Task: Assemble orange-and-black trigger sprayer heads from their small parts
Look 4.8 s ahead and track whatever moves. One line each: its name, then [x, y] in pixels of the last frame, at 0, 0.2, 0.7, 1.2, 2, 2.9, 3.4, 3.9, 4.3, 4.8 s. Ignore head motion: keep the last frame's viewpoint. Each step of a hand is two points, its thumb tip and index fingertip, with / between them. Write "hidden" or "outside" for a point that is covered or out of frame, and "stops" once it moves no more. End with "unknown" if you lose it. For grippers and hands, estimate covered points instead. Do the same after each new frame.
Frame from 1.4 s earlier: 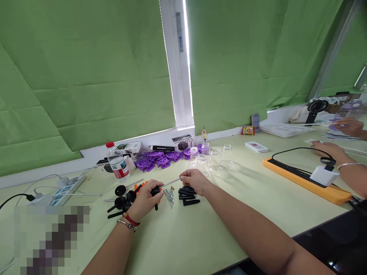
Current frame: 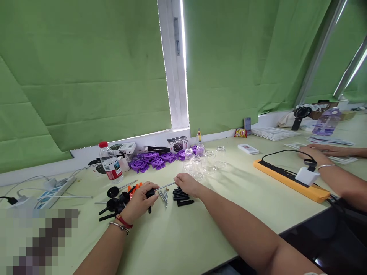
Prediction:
black sprayer head with metal rod: [151, 194] [151, 194] [150, 192] [149, 188] [149, 191] [149, 191] [149, 190] [149, 190] [150, 192] [146, 188]
left hand: [158, 193]/[162, 190] [159, 194]/[162, 191] [158, 193]/[160, 188] [159, 189]/[155, 188] [151, 181]/[154, 186] [151, 181]/[154, 185] [151, 181]/[154, 186] [150, 181]/[154, 185] [151, 182]/[155, 185] [151, 184]/[152, 183]

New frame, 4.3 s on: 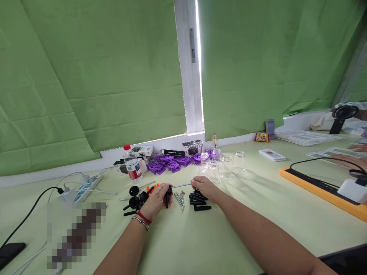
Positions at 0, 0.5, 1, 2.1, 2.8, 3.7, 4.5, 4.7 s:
black sprayer head with metal rod: [169, 192] [165, 189] [135, 190] hidden hidden hidden hidden hidden
black sprayer head with metal rod: hidden hidden hidden [148, 188] [152, 187] [171, 200] [167, 198] [168, 198]
left hand: [170, 183]/[173, 186] [170, 185]/[170, 184] [140, 177]/[137, 182] [150, 195]/[148, 189] [154, 173]/[156, 181] [181, 211]/[179, 204] [175, 198]/[174, 194] [176, 198]/[175, 193]
right hand: [192, 181]/[195, 189] [191, 179]/[193, 187] [189, 180]/[190, 187] [188, 189]/[186, 191] [186, 190]/[185, 193] [195, 188]/[196, 190] [196, 192]/[197, 190] [195, 191]/[197, 190]

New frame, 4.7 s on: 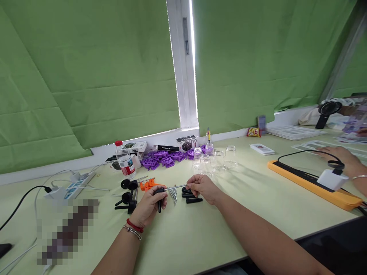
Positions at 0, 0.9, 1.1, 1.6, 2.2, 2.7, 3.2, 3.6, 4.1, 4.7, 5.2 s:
left hand: [168, 193]/[167, 188] [168, 189]/[168, 195] [168, 190]/[167, 195] [170, 191]/[168, 195] [170, 191]/[168, 196] [168, 190]/[167, 196] [169, 190]/[168, 196] [169, 190]/[169, 196] [169, 191]/[168, 195] stops
right hand: [187, 186]/[189, 184] [188, 185]/[189, 186] [188, 185]/[189, 187] [188, 185]/[191, 190] [188, 185]/[193, 191] [187, 186]/[188, 186] [187, 184]/[191, 190] [187, 184]/[192, 191] [187, 184]/[191, 189] [187, 185]/[189, 187] [187, 186]/[188, 183]

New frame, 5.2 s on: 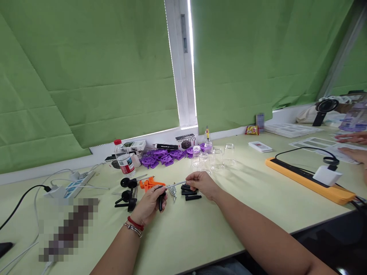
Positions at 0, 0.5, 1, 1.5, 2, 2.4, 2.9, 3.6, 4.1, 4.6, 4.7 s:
right hand: [186, 183]/[187, 181] [187, 183]/[187, 181] [187, 183]/[187, 184] [187, 182]/[190, 188] [186, 184]/[188, 186] [186, 186]/[187, 183] [187, 185]/[187, 185] [187, 180]/[192, 190] [186, 179]/[191, 188] [186, 180]/[186, 183] [186, 183]/[187, 185]

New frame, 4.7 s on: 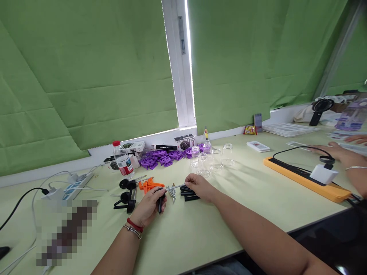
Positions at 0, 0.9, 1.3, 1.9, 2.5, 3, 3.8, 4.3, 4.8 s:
black sprayer head with metal rod: [161, 196] [160, 195] [160, 195] [160, 196] [160, 196] [160, 197] [126, 179] hidden hidden
left hand: [166, 188]/[165, 193] [166, 188]/[165, 193] [165, 188]/[165, 193] [165, 188]/[165, 193] [166, 188]/[165, 194] [165, 189]/[165, 194] [130, 169]/[126, 173] [132, 175]/[124, 179] [131, 181]/[124, 181]

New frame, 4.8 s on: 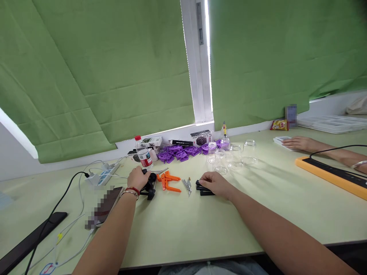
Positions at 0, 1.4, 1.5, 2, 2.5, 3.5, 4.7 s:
black sprayer head with metal rod: [145, 174] [146, 183] [148, 179] [158, 182] [160, 182] [175, 190] [174, 191]
left hand: [150, 171]/[144, 171] [148, 185]/[151, 174] [146, 175]/[148, 167] [155, 177]/[158, 176] [157, 176]/[161, 177] [180, 184]/[180, 183] [180, 185]/[180, 184]
right hand: [200, 182]/[203, 185] [197, 179]/[192, 178] [196, 175]/[190, 175] [194, 178]/[190, 180] [192, 173]/[190, 176] [199, 183]/[200, 181] [200, 182]/[202, 186]

